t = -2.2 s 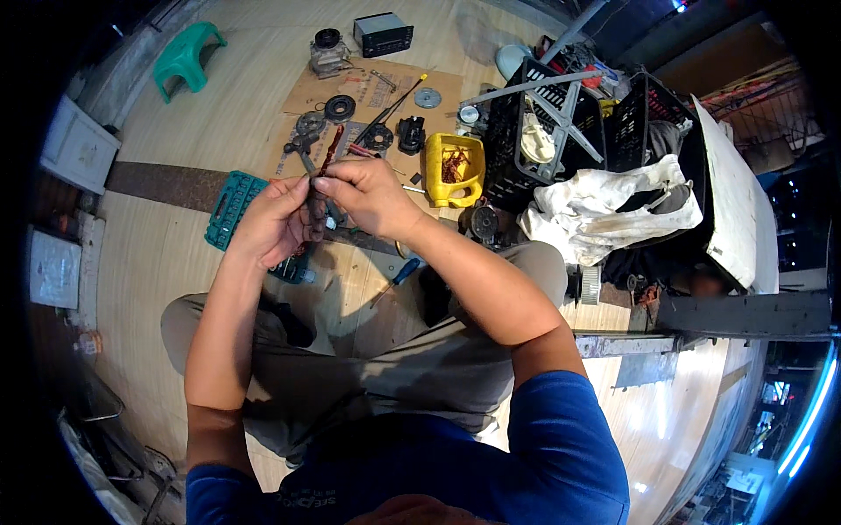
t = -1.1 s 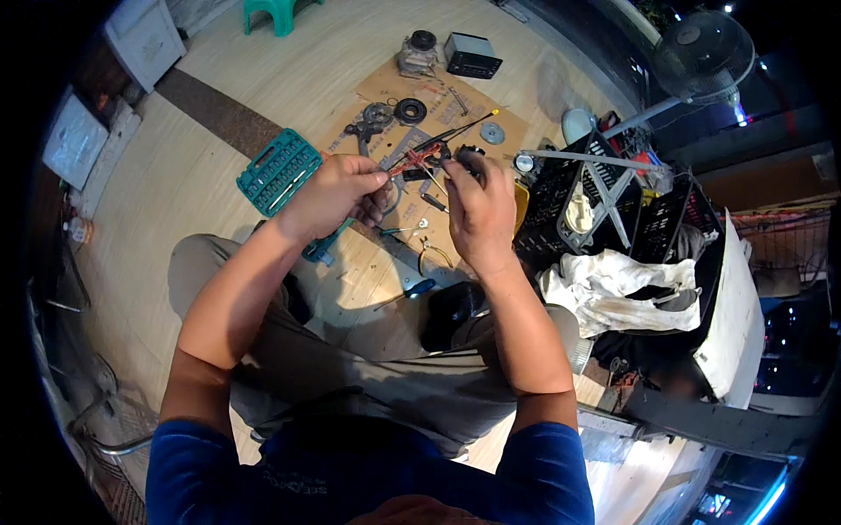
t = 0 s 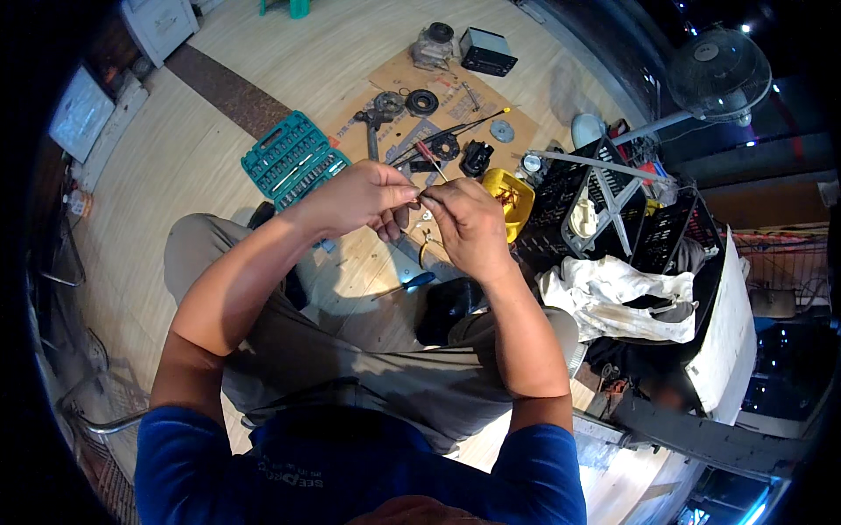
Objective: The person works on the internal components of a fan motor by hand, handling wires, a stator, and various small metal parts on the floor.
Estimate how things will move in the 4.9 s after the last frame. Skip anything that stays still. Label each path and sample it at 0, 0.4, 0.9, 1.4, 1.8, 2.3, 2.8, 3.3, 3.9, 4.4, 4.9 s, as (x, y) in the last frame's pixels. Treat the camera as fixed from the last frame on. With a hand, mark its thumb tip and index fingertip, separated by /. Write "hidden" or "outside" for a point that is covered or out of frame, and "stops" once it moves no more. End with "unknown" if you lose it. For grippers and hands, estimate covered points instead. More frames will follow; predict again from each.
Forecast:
bundle of copper wire: (418, 198) (422, 191) (425, 189) (421, 191) (416, 187) (416, 180) (413, 180) (416, 178) (410, 202) (418, 181) (406, 179)
left hand: (415, 192)/(412, 209) (415, 188)/(410, 189) (416, 184)/(414, 194) (417, 187)/(413, 197) (414, 181)/(406, 191) (410, 172)/(406, 198) (407, 174)/(403, 181) (411, 180)/(405, 189) (402, 191)/(410, 183) (414, 181)/(411, 182) (401, 170)/(399, 168)

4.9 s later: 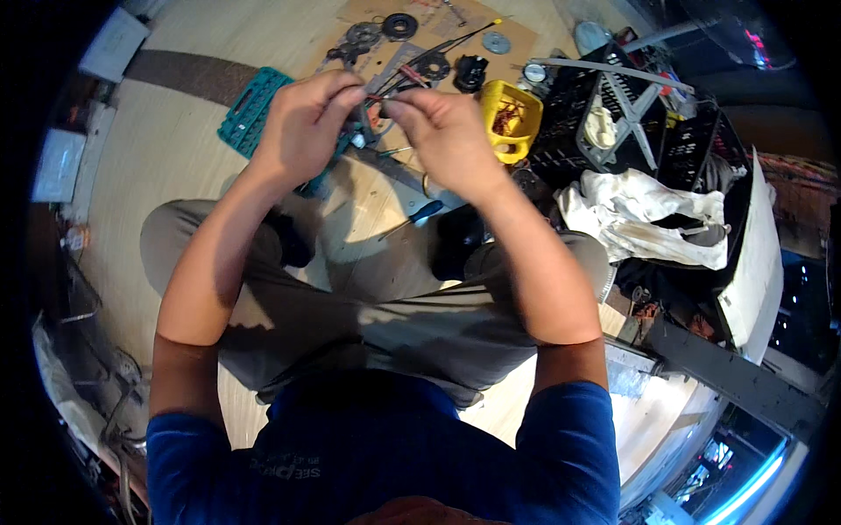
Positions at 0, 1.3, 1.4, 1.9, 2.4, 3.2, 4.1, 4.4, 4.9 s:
bundle of copper wire: (373, 101) (503, 123) (499, 117) hidden hidden hidden hidden hidden hidden
round motor core with copper windings: hidden (312, 154) (312, 154) (312, 154) (312, 154) (300, 158) (415, 76) (420, 75) (409, 66)
left hand: (358, 91)/(358, 90) (291, 52)/(293, 39) (285, 52)/(284, 37) (290, 53)/(282, 33) (170, 23)/(176, 27) (220, 22)/(224, 44) (383, 75)/(403, 76) (395, 98)/(415, 81) (395, 94)/(404, 82)
right hand: (388, 112)/(385, 113) (496, 138)/(492, 140) (494, 143)/(491, 145) (475, 156)/(484, 151) (397, 202)/(403, 195) (314, 171)/(328, 130) (485, 116)/(437, 65) (465, 109)/(430, 65) (459, 85)/(432, 70)

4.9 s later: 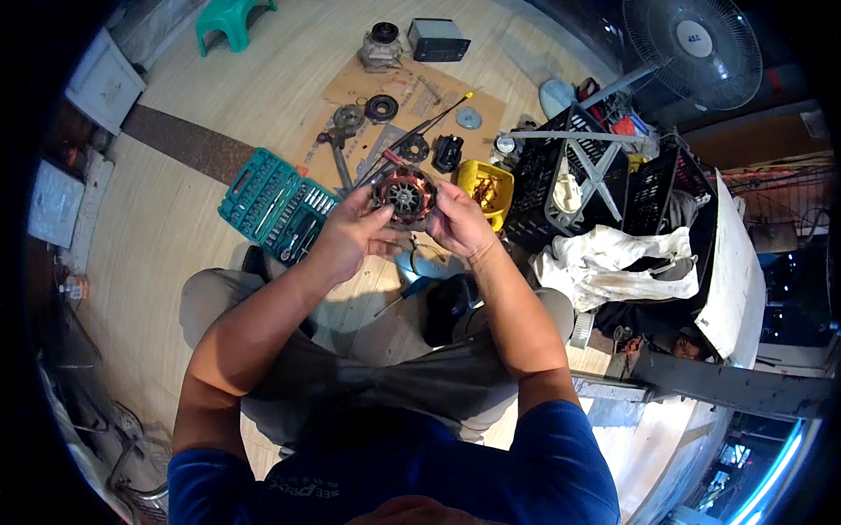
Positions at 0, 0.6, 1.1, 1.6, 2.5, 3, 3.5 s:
left hand: (390, 207)/(395, 191) (378, 206)/(378, 191) (378, 205)/(377, 190) (373, 199)/(378, 190) (362, 191)/(374, 194) (363, 191)/(382, 197) (356, 184)/(384, 207)
right hand: (441, 194)/(417, 178) (421, 183)/(403, 183) (418, 188)/(403, 185) (414, 193)/(402, 194) (419, 193)/(402, 193) (418, 203)/(410, 170) (418, 190)/(414, 182)

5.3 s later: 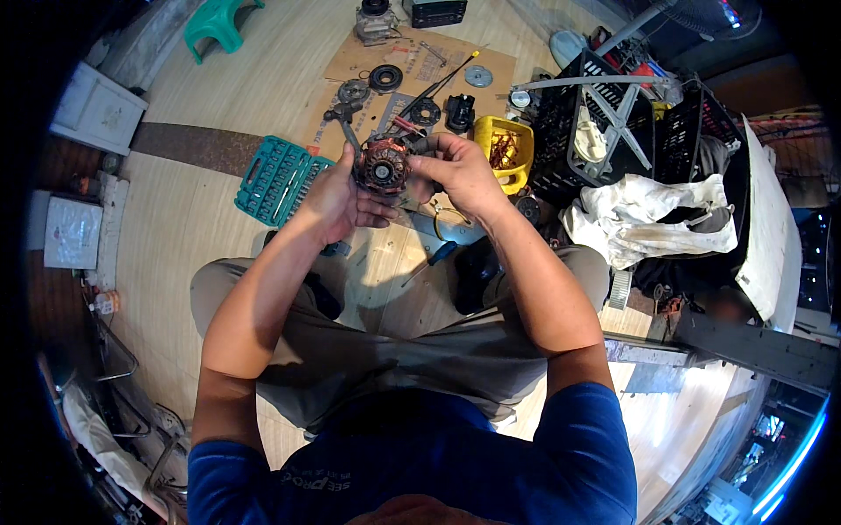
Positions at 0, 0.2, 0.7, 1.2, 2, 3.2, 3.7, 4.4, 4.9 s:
round motor core with copper windings: (384, 168) (385, 169) (384, 164) (379, 163) (331, 140) (328, 135) (337, 136) stops
yellow-handled pliers: (444, 217) (444, 217) (444, 217) (444, 217) (446, 216) (395, 170) (394, 165) (393, 169) (394, 172)
left hand: (347, 143)/(391, 176) (346, 143)/(391, 169) (351, 139)/(397, 148) (370, 160)/(389, 151) (323, 142)/(334, 125) (316, 138)/(331, 110) (330, 142)/(338, 113) (347, 150)/(335, 127) (338, 151)/(328, 128)
right hand: (413, 159)/(413, 156) (411, 163)/(412, 158) (411, 157)/(409, 154) (411, 158)/(404, 156) (444, 227)/(463, 211) (403, 179)/(425, 138) (398, 177)/(425, 138) (396, 185)/(421, 170) (392, 179)/(424, 179)

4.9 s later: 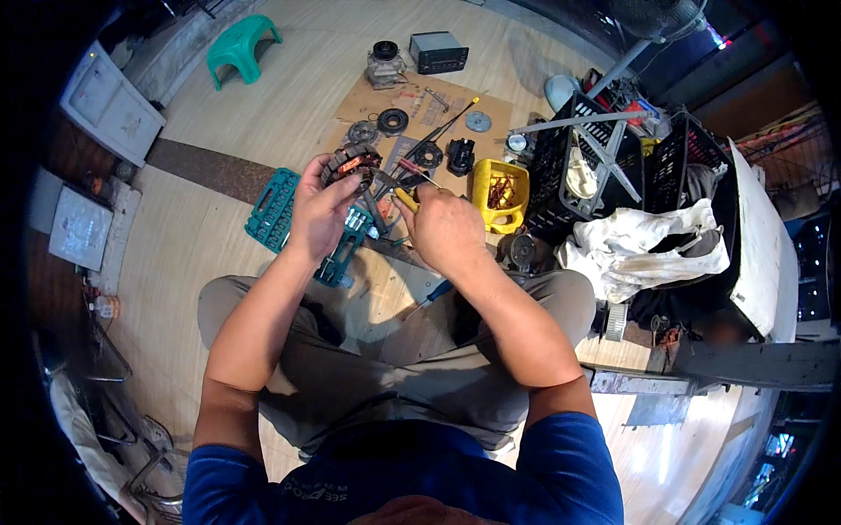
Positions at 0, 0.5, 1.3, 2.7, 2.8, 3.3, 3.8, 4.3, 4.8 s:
round motor core with copper windings: (351, 168) (335, 161) (337, 170) (368, 199) (365, 194) (353, 182) (328, 183) (345, 181) (354, 181)
yellow-handled pliers: (402, 194) (413, 203) (426, 269) stops
left hand: (353, 177)/(345, 157) (319, 159)/(339, 144) (327, 172)/(338, 153) (373, 215)/(369, 188) (369, 209)/(366, 185) (356, 190)/(347, 168) (321, 170)/(333, 168) (355, 185)/(353, 169) (353, 186)/(357, 165)
right hand: (399, 205)/(427, 207) (406, 206)/(424, 211) (388, 145)/(384, 145) (427, 180)/(432, 167) (431, 185)/(435, 169) (401, 249)/(396, 228) (472, 198)/(478, 189) (389, 214)/(384, 189) (395, 193)/(401, 192)

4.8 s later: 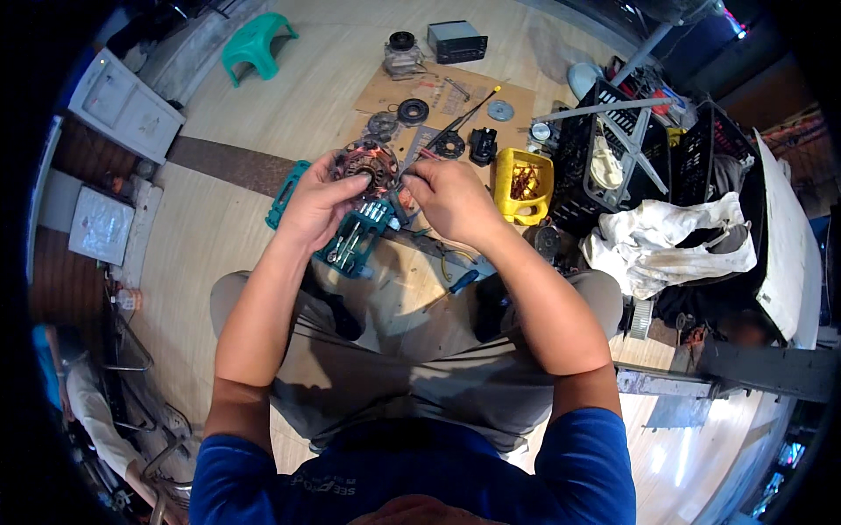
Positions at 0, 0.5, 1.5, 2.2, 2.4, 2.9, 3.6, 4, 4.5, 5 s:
round motor core with copper windings: (365, 171) (358, 185) (324, 157) (317, 143) (320, 150) (303, 145) (368, 173) (378, 167) (375, 196) (354, 164)
left hand: (363, 176)/(369, 154) (341, 184)/(364, 157) (296, 148)/(329, 138) (298, 133)/(319, 132) (284, 136)/(317, 130) (287, 134)/(303, 134) (359, 158)/(382, 149) (367, 160)/(378, 144) (368, 185)/(380, 160) (339, 146)/(360, 151)
right hand: (408, 183)/(415, 182) (426, 167)/(427, 168) (487, 177)/(486, 172) (545, 211)/(541, 196) (566, 189)/(566, 181) (633, 237)/(633, 220) (621, 355)/(625, 344) (433, 188)/(446, 143) (435, 185)/(430, 188) (436, 233)/(438, 227)

